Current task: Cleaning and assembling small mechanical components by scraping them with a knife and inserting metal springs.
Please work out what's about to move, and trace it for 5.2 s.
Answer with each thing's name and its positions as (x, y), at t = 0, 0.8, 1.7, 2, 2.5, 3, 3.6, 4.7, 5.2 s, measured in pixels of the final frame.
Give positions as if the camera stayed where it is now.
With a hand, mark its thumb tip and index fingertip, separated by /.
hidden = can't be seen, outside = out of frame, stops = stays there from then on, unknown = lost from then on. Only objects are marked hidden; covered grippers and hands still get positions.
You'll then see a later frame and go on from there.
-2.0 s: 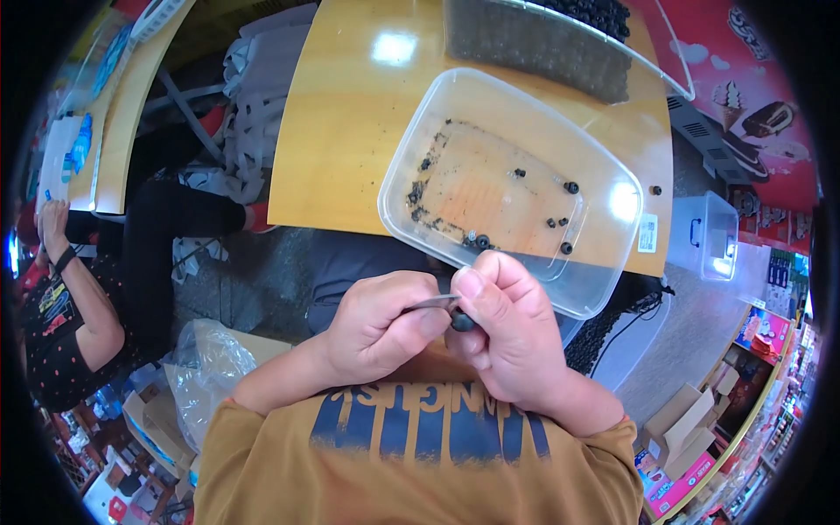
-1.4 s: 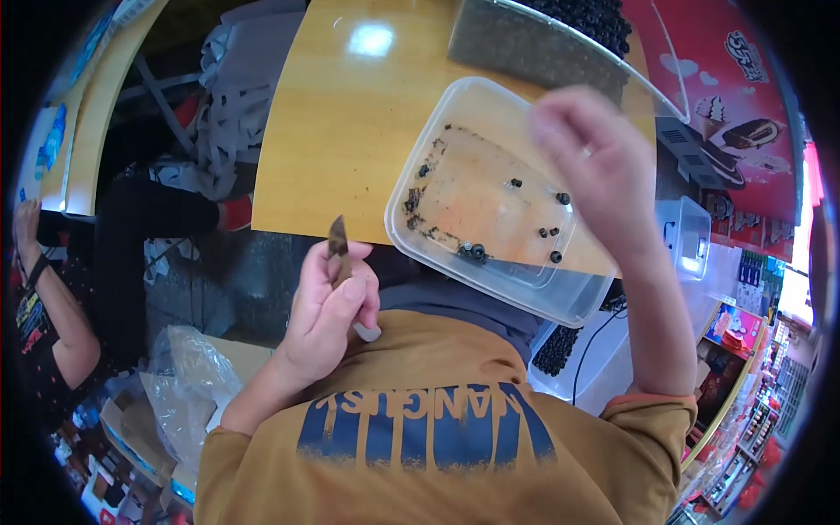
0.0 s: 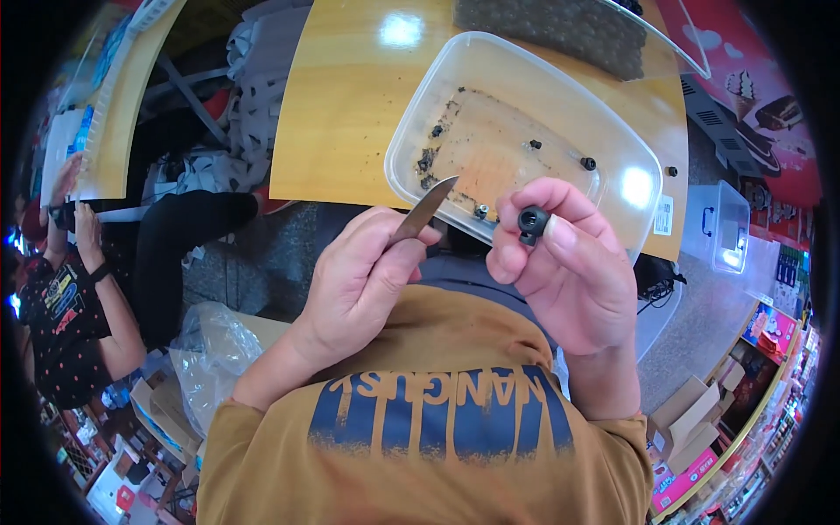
small knife with white handle: (415, 220) (474, 257) (496, 278) (493, 298) (482, 301) (480, 311) (425, 287) (418, 259) (496, 254)
round black plastic cord lock: (532, 222) (529, 256) (501, 268) (488, 281) (486, 288) (476, 285) hidden hidden hidden
round black plastic cord lock: (588, 163) (588, 163) (588, 163) (588, 163) (588, 163) (588, 163) (588, 163) hidden (541, 251)
left hand: (411, 243)/(424, 233) (484, 281)/(477, 265) (504, 295)/(466, 282) (489, 305)/(455, 299) (495, 318)/(442, 300) (480, 307)/(436, 301) (437, 284)/(418, 287) (440, 258)/(421, 265) (488, 261)/(490, 255)
right hand: (565, 219)/(519, 192) (557, 244)/(516, 226) (532, 244)/(496, 259) (513, 247)/(483, 268) (513, 249)/(479, 276) (498, 248)/(473, 270) outside (606, 168)/(607, 159) (570, 214)/(530, 235)

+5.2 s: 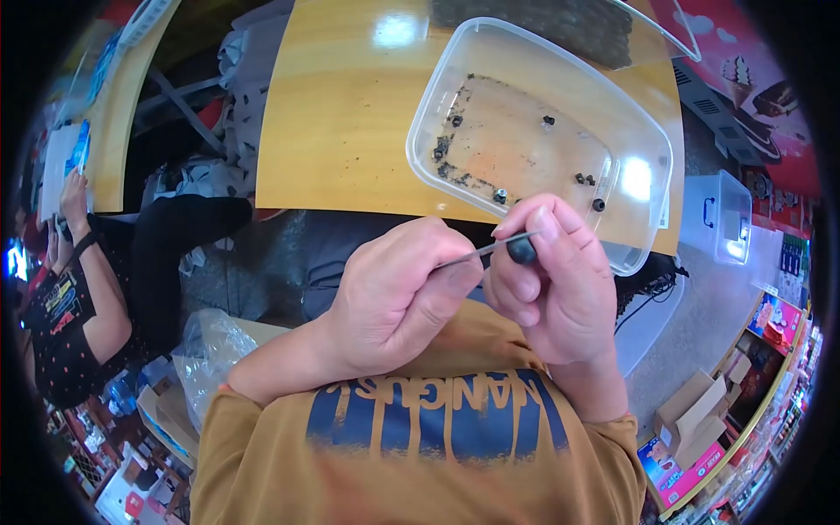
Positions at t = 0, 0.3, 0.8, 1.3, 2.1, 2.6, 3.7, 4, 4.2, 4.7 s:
small knife with white handle: (472, 255) (470, 276) (467, 278) (452, 312) (434, 296) (451, 291) (328, 221) (333, 143) (352, 112) (333, 123)
round black plastic cord lock: (521, 249) (489, 280) (467, 283) (459, 295) (483, 273) (465, 280) hidden hidden hidden hidden
left hand: (464, 262)/(468, 256) (485, 311)/(450, 289) (480, 305)/(435, 286) (473, 312)/(428, 315) (451, 297)/(421, 301) (470, 304)/(433, 298) (340, 229)/(344, 228) (334, 164)/(333, 134) (347, 134)/(345, 108) (346, 91)/(346, 72)
right hand: (550, 210)/(508, 234) (517, 240)/(484, 262) (499, 243)/(468, 264) (483, 259)/(464, 278) (497, 234)/(474, 260) (484, 241)/(459, 265) unknown

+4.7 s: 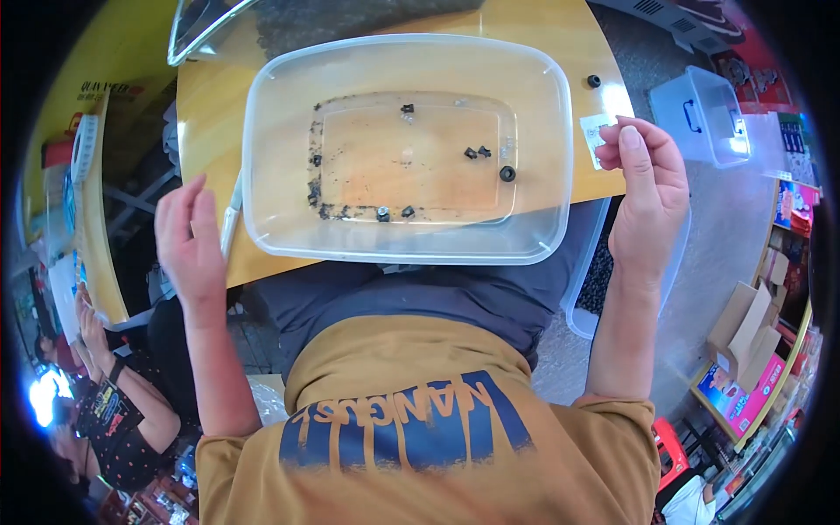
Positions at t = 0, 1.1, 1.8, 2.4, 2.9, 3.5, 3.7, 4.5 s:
hollow black plastic cord lock shell: (507, 173) (514, 176) (533, 191) (491, 239) (524, 244) (483, 284) (482, 282) (512, 252)
small black plastic plunger: (484, 152) hidden hidden hidden hidden hidden hidden (369, 307)
left hand: (205, 197)/(201, 178) (485, 181)/(476, 167) (525, 182)/(523, 183) (465, 201)/(483, 233) (466, 241)/(469, 253) (462, 273)/(468, 280) (453, 266)/(465, 270) (443, 292)/(444, 257)
right hand: (635, 130)/(620, 117) (604, 162)/(592, 155) (614, 236)/(627, 198) (478, 267)/(496, 198) (527, 280)/(520, 215) (470, 310)/(487, 262) (470, 306)/(489, 262) (553, 237)/(471, 240)

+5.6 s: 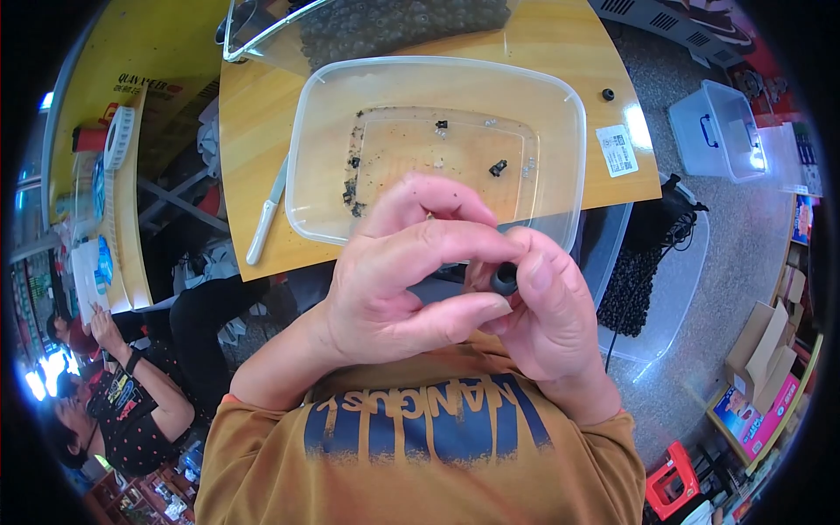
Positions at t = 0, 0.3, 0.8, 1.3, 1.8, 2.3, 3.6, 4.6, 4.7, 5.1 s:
hollow black plastic cord lock shell: (505, 277) (499, 283) (503, 285) (650, 250) (622, 237) (620, 241) (554, 276) (438, 284) stops
small metal coil spring: hidden hidden hidden (403, 211) hidden hidden (420, 243) hidden hidden hidden
left hand: (482, 300)/(499, 250) (489, 309)/(498, 254) (483, 319)/(484, 251) (360, 205)/(367, 199) (404, 200)/(398, 195) (399, 219)/(405, 209) (403, 235)/(433, 206) (405, 302)/(403, 292) (405, 307)/(409, 294) (412, 296)/(419, 279)
right hand: (540, 248)/(493, 266) (550, 268)/(479, 266) (532, 282)/(483, 275) (682, 260)/(632, 237) (649, 249)/(604, 226) (640, 254)/(604, 231) (552, 299)/(535, 259) (446, 290)/(425, 278) (442, 292)/(424, 278) (449, 279)/(435, 288)

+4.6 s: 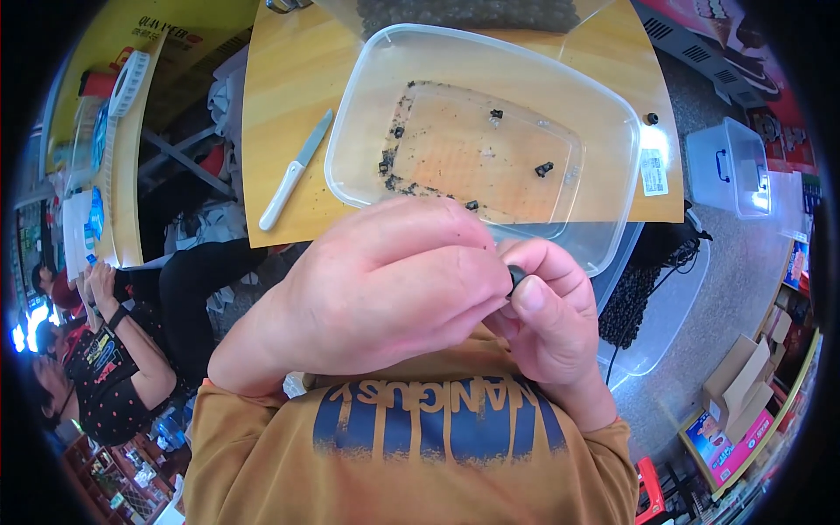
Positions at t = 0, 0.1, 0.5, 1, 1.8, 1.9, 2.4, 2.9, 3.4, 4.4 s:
hollow black plastic cord lock shell: (514, 277) (516, 278) (512, 281) (506, 282) (508, 281) (504, 278) (550, 151) (678, 216) (692, 339) (672, 237)
small metal coil spring: hidden hidden hidden (498, 287) (475, 292) (479, 319) hidden hidden hidden hidden
left hand: (480, 292)/(494, 282) (477, 297)/(498, 285) (479, 286)/(504, 269) (481, 298)/(502, 268) (464, 277)/(473, 268) (461, 238)/(472, 247) (371, 108)/(456, 104) (264, 124)/(311, 135) (231, 256)/(300, 277) (440, 272)/(430, 265)
right hand: (525, 284)/(498, 269) (520, 285)/(494, 269) (532, 273)/(502, 280) (531, 267)/(494, 277) (530, 278)/(494, 273) (526, 262)/(489, 265) (614, 162)/(522, 127) (699, 237)/(659, 196) (704, 353)/(688, 319) (680, 243)/(669, 237)

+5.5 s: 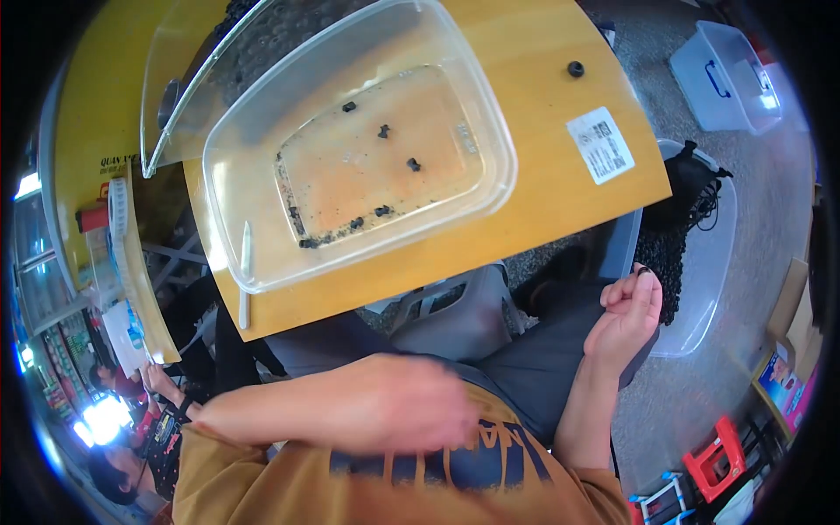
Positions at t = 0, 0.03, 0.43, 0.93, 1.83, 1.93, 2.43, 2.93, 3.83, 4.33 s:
hollow black plastic cord lock shell: (643, 270) (640, 266) (626, 241) (634, 254) (583, 331) (553, 371) (464, 453) (473, 464) (482, 463) (485, 475)
small metal coil spring: hidden hidden hidden hidden (455, 118) (451, 224) (428, 438) (461, 460) (438, 468) (424, 472)
left hand: (448, 444)/(470, 420) (435, 444)/(457, 421) (424, 130)/(430, 117) (451, 132)/(445, 126) (438, 134)/(437, 125) (419, 239)/(437, 221) (395, 454)/(433, 435) (440, 470)/(447, 463) (456, 476)/(470, 483) (418, 484)/(421, 477)
right hand: (651, 274)/(640, 264) (649, 271)/(637, 262) (634, 244)/(618, 238) (643, 259)/(628, 249) (592, 336)/(574, 320) (564, 382)/(543, 356) (484, 469)/(452, 437) (484, 479)/(460, 446) (493, 469)/(463, 442) (506, 480)/(464, 468)

